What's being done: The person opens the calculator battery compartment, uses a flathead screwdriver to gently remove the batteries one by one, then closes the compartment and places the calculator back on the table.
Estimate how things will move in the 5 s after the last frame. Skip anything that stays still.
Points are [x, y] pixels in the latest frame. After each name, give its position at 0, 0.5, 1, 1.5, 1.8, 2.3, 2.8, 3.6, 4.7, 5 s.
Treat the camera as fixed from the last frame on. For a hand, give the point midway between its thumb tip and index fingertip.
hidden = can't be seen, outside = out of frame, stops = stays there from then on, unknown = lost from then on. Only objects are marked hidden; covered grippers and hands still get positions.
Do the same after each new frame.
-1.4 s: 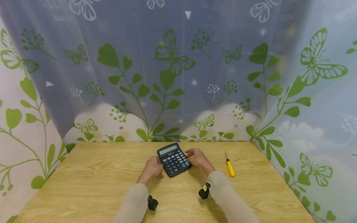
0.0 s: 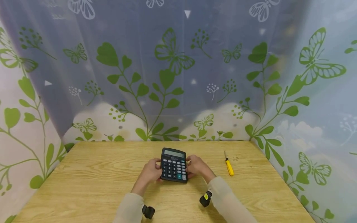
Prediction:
left hand: [162, 162] [163, 159] [165, 158] [168, 161] [170, 160] [167, 158] [169, 162] [168, 162] [173, 166] [174, 169]

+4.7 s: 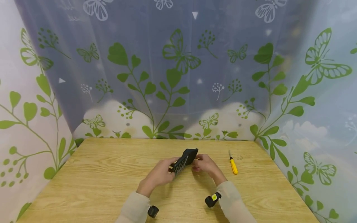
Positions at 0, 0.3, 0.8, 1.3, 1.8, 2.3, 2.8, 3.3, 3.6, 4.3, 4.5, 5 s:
black desktop calculator: [184, 162] [184, 162] [185, 164] [186, 165] [186, 165] [185, 169] [184, 172] [183, 173] [183, 174] [182, 175] stops
left hand: [177, 162] [179, 165] [181, 167] [181, 168] [181, 169] [185, 172] [181, 172] [176, 168] [174, 166] [170, 165] stops

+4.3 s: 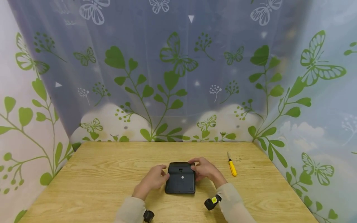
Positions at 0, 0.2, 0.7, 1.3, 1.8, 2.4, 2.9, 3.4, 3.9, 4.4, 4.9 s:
right hand: [190, 162] [189, 162] [187, 165] [184, 167] stops

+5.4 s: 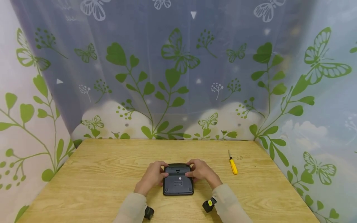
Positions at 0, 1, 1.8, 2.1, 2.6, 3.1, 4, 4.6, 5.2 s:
right hand: [185, 167] [177, 167] [177, 167] [177, 167] [177, 166] [175, 166] [175, 167] [175, 166] [183, 164]

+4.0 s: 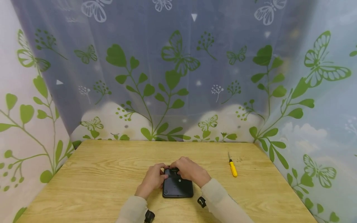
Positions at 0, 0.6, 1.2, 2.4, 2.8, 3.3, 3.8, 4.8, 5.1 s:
small black battery cover: [175, 170] [176, 169] [183, 167] [199, 164] [202, 163] [207, 162] stops
right hand: [174, 168] [174, 168] [183, 166] [197, 162] [201, 161] [205, 160] stops

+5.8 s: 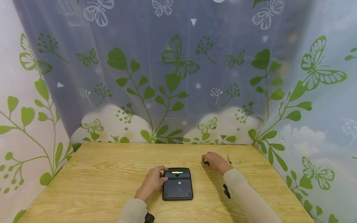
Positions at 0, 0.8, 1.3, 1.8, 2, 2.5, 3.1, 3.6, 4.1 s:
yellow-handled flathead screwdriver: [232, 170] [232, 170] [232, 170] [232, 170] [232, 170] [232, 170] [231, 165] [226, 167] [219, 166]
right hand: [205, 160] [204, 161] [211, 159] [225, 161] [227, 161] [229, 165] [230, 162] [223, 165] [217, 166]

